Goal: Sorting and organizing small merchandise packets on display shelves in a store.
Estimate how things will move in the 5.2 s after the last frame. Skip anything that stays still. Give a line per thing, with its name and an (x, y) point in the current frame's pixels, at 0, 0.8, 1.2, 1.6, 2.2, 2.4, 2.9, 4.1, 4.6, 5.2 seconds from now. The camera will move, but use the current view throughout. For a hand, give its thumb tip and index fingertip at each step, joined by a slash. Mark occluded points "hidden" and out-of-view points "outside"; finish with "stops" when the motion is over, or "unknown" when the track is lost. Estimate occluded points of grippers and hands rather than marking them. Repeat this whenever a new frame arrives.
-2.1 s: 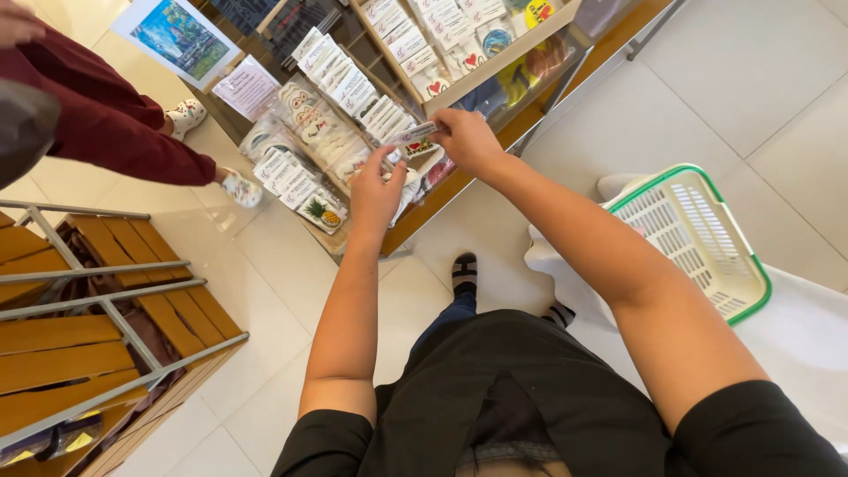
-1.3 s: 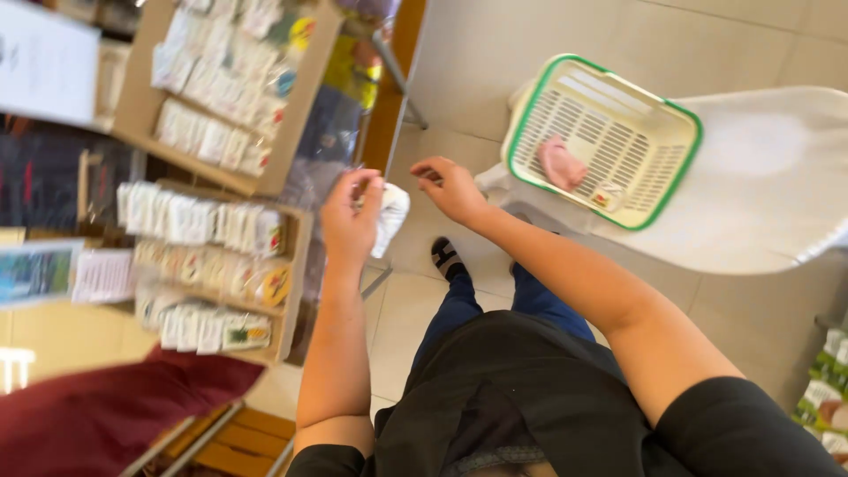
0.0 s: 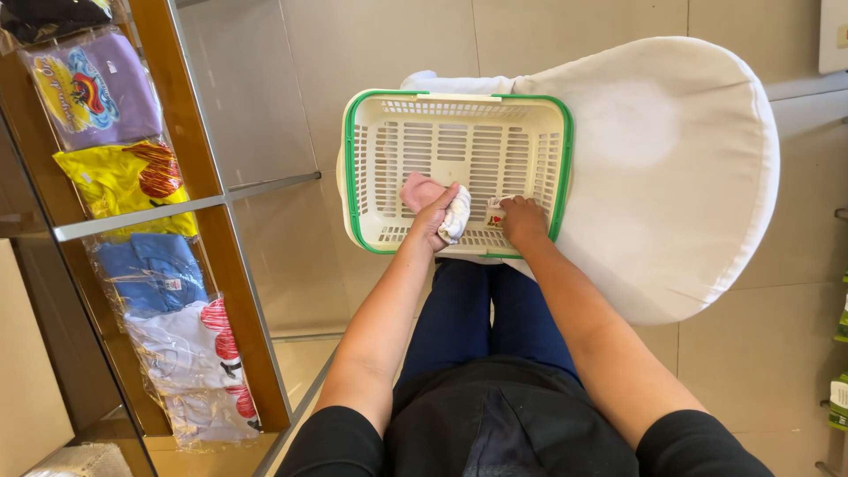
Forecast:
white wiping cloth: (454, 216) (429, 232) (382, 243) (403, 259) (425, 289) (367, 260) (400, 289) (379, 251) (339, 315) (356, 280)
souvenir packet with red heart: (498, 212) (464, 216) (354, 349) (409, 367) (436, 328) (420, 374) outside (401, 396) outside outside
left hand: (455, 183)/(459, 197) (435, 222)/(420, 199) (371, 268)/(374, 224) (370, 282)/(405, 260) (382, 307)/(419, 279) (332, 285)/(355, 243) (386, 254)/(391, 224) (358, 288)/(377, 262) (305, 297)/(304, 262) (356, 329)/(372, 281)
right hand: (503, 223)/(503, 206) (479, 202)/(484, 196) (448, 233)/(452, 211) (469, 211)/(452, 197) (476, 172)/(460, 137) (451, 192)/(453, 146) (441, 251)/(467, 149) (445, 201)/(433, 173) (387, 190)/(372, 171) (411, 176)/(337, 213)

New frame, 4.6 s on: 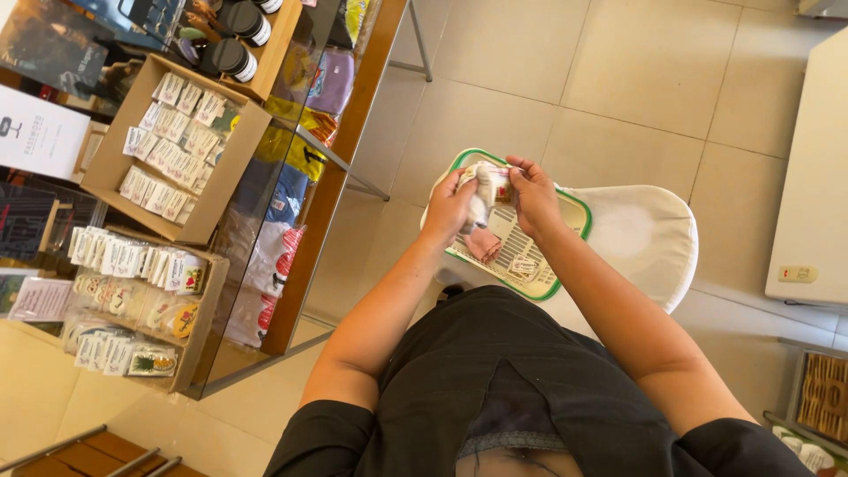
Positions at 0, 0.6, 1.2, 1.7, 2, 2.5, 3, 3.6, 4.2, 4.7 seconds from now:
white wiping cloth: (478, 199) (501, 181) (527, 200) (504, 229) (463, 240) (301, 252) (209, 307) (164, 328) (160, 309) (152, 308)
souvenir packet with red heart: (497, 183) (521, 207) (537, 211) (527, 221) (486, 218) (350, 239) (255, 292) (191, 272) stops
left hand: (474, 180)/(478, 169) (488, 203)/(505, 187) (509, 215)/(528, 204) (495, 228)/(507, 209) (452, 238)/(458, 219) (280, 235)/(286, 216) (190, 280)/(195, 289) (154, 299)/(151, 288) (154, 297)/(161, 297) (149, 297)/(155, 296)
right hand: (514, 167)/(510, 158) (533, 162)/(493, 163) (543, 173)/(510, 173) (529, 188)/(509, 193) (495, 194)/(486, 198) (324, 222)/(320, 210) (216, 285)/(213, 282) (164, 273)/(159, 259) (173, 267)/(160, 262) (182, 270)/(173, 267)

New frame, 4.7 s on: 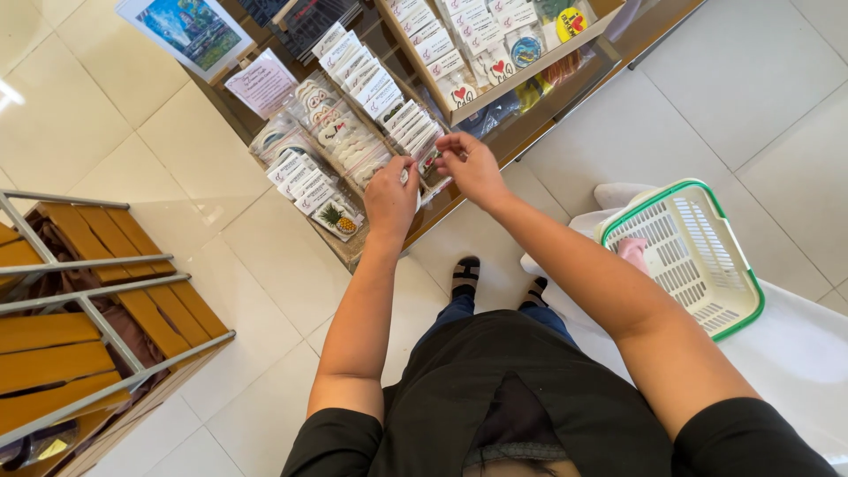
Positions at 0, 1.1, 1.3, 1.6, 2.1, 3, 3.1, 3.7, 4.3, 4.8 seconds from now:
white wiping cloth: (407, 179) (711, 258) (759, 288) (748, 312) (675, 306) (642, 310) (644, 310) (720, 303) (713, 292) (546, 214)
souvenir packet with white header card: hidden hidden hidden hidden (698, 314) (671, 309) (677, 310) (783, 306) (788, 271) (589, 211)
souvenir packet with yellow lettering: hidden hidden hidden hidden hidden (667, 320) (677, 320) (775, 302) (763, 274) (646, 255)
left hand: (414, 166)/(414, 167) (725, 227)/(725, 231) (800, 268)/(801, 273) (767, 271)/(763, 279) (702, 305)/(690, 303) (658, 301)/(649, 298) (661, 301)/(653, 296) (756, 294)/(739, 291) (748, 265)/(732, 274) (552, 179)/(554, 165)
right hand: (447, 154)/(437, 143) (675, 251)/(672, 239) (747, 281)/(744, 274) (757, 302)/(764, 298) (687, 322)/(686, 318) (664, 315)/(668, 314) (675, 314)/(678, 313) (781, 301)/(778, 286) (778, 240)/(763, 244) (602, 212)/(602, 213)

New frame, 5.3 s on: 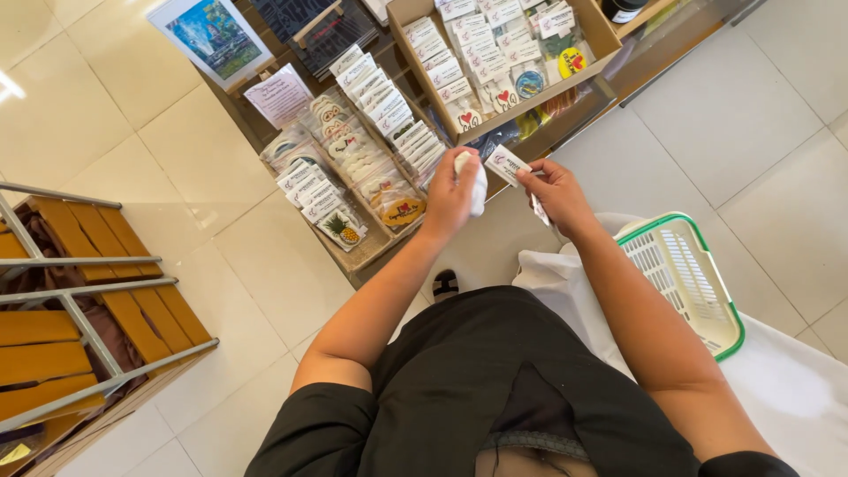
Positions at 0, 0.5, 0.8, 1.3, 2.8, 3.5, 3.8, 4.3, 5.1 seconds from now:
white wiping cloth: (473, 186) (422, 180) (425, 197) (427, 199) (395, 198) (392, 192) (418, 198) (423, 192) (422, 188)
souvenir packet with white header card: (506, 166) (452, 172) (455, 169) (456, 168) (416, 169) (413, 163) (433, 160) (437, 152) (437, 150)
souvenir packet with yellow lettering: (539, 208) (504, 199) (508, 189) (506, 191) (470, 194) stops
left hand: (485, 161)/(487, 153) (434, 175)/(441, 161) (440, 172)/(442, 172) (441, 171)/(441, 170) (402, 181)/(405, 180) (398, 173)/(403, 173) (416, 169)/(419, 165) (420, 161)/(424, 158) (417, 159)/(422, 158)
right hand: (522, 173)/(525, 173) (466, 176)/(467, 174) (465, 158)/(465, 162) (465, 167)/(463, 162) (452, 164)/(451, 155) (449, 166)/(452, 162) stops

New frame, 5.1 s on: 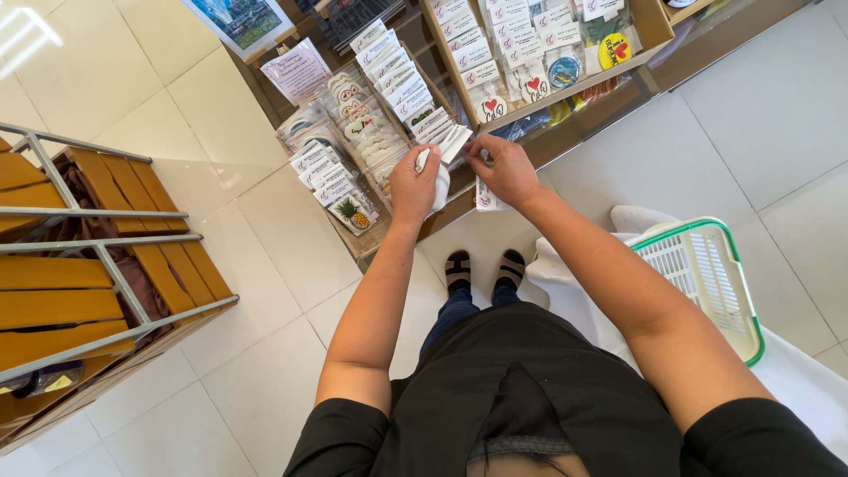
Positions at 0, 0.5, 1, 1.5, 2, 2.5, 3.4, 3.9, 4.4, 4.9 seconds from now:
white wiping cloth: (436, 182) (429, 170) (426, 172) (430, 177) (432, 188) (426, 191) (431, 183) (438, 173) (438, 167) (438, 160)
souvenir packet with white header card: (454, 144) (453, 149) (448, 147) (454, 158) (458, 164) (459, 168) (459, 164) (461, 162) (462, 159) (452, 164)
souvenir packet with yellow lettering: (489, 195) (493, 189) (498, 189) (495, 188) (498, 182) (498, 185) (493, 180) (496, 183) (509, 170) (527, 180)
left hand: (433, 151)/(438, 149) (436, 154)/(438, 152) (434, 157)/(435, 156) (441, 163)/(441, 158) (441, 179)/(444, 173) (443, 167)/(442, 160) (441, 166)/(444, 165) (446, 168)/(449, 159) (439, 161)/(439, 158) (441, 162)/(430, 154)
right hand: (468, 160)/(473, 158) (473, 153)/(478, 150) (476, 151)/(482, 147) (470, 153)/(477, 147) (475, 151)/(477, 139) (470, 152)/(470, 145) (469, 147)/(470, 141) (467, 150)/(469, 141) (497, 125)/(499, 120) (540, 135)/(525, 146)

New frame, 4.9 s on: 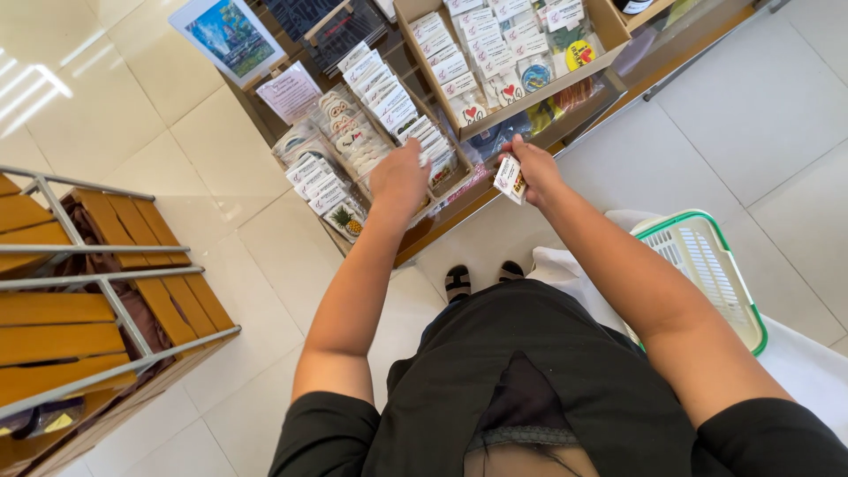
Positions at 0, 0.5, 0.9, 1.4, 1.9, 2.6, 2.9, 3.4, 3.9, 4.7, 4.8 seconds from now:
white wiping cloth: (424, 162) (491, 224) (509, 205) (680, 258) (660, 256) (648, 238) (587, 225) (411, 174) (383, 179) (524, 213) (561, 235)
souvenir packet with yellow lettering: (511, 179) (520, 187) (552, 208) (627, 217) (731, 270) (651, 278) (578, 257) (467, 172) (433, 173) (446, 171) (446, 171)
left hand: (426, 163)/(416, 157) (513, 197)/(510, 200) (533, 191)/(521, 182) (657, 263)/(673, 260) (661, 258)/(661, 226) (642, 249)/(650, 229) (575, 231)/(598, 218) (402, 171)/(410, 148) (375, 177)/(385, 155) (516, 205)/(533, 193) (555, 224)/(572, 216)
right hand: (519, 136)/(506, 148) (560, 150)/(531, 159) (575, 195)/(564, 190) (661, 232)/(647, 222) (753, 273)/(749, 257) (667, 273)/(679, 236) (583, 251)/(592, 209) (474, 178)/(477, 160) (444, 171)/(440, 166) (526, 206)/(524, 197) (567, 232)/(563, 226)

